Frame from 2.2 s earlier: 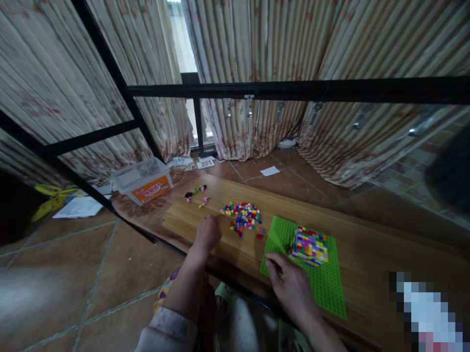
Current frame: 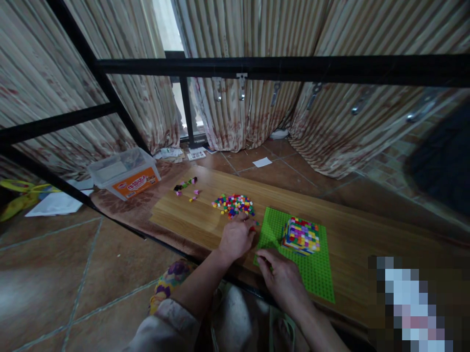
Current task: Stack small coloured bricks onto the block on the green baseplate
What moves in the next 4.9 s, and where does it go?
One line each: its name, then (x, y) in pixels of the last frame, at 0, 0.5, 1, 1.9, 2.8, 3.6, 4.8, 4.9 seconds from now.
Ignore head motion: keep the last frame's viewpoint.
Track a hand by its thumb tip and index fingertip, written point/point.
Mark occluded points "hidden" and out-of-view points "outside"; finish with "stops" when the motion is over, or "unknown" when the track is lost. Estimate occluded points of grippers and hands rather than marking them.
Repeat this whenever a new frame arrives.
pile of small coloured bricks: (235, 205) (235, 205) (235, 205) (235, 205) (235, 205) (235, 205) (244, 208) (246, 209)
small red brick: (253, 229) (256, 223) (295, 213) (298, 215) (298, 216) (296, 216) hidden hidden
left hand: (253, 232)/(256, 229) (255, 223)/(257, 224) (290, 216)/(296, 216) (295, 215)/(302, 216) (299, 215)/(298, 218) (299, 216)/(297, 217) (242, 206)/(250, 204) (242, 207)/(251, 204)
right hand: (262, 259)/(253, 257) (267, 254)/(256, 251) (322, 229)/(316, 222) (301, 216)/(296, 215) (301, 215)/(296, 215) (298, 216)/(296, 215) (310, 215)/(303, 217) (310, 215)/(302, 217)

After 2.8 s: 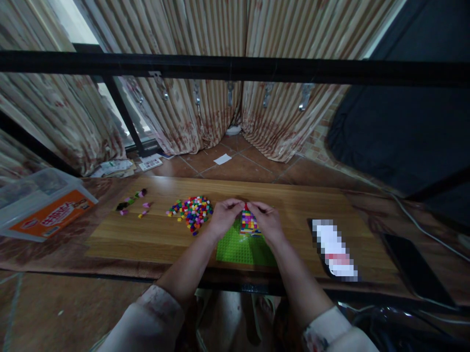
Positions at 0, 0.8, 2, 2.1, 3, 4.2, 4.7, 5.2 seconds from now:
left hand: (246, 205)/(247, 207) (246, 205)/(246, 207) (198, 209)/(206, 205) (199, 210)/(208, 205) (239, 210)/(246, 207) (220, 203)/(222, 202) (180, 214)/(184, 214) (181, 213)/(183, 212)
right hand: (248, 204)/(245, 205) (246, 205)/(246, 204) (255, 202)/(252, 205) (255, 202)/(252, 205) (245, 208)/(241, 204) (243, 212)/(240, 209) (268, 207)/(263, 205) (266, 208)/(262, 206)

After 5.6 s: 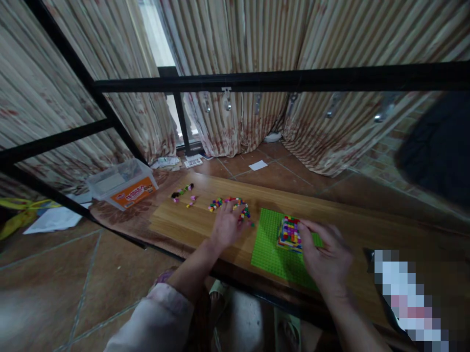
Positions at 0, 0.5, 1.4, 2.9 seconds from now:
pile of small coloured bricks: (230, 206) (219, 205) (207, 206) (184, 204)
left hand: (248, 222)/(247, 207) (248, 215)/(250, 209) (255, 207)/(251, 195) (246, 228)/(246, 213)

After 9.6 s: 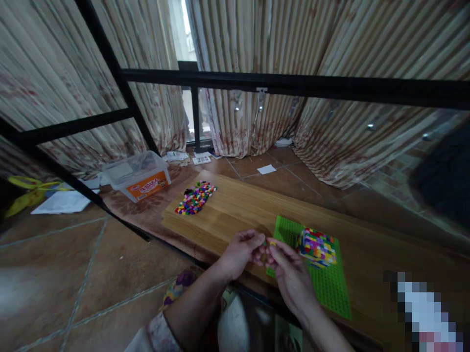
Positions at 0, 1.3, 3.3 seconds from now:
left hand: (266, 236)/(265, 246) (192, 221)/(197, 217) (163, 215)/(169, 214)
right hand: (273, 250)/(268, 243) (190, 205)/(190, 207) (166, 214)/(166, 217)

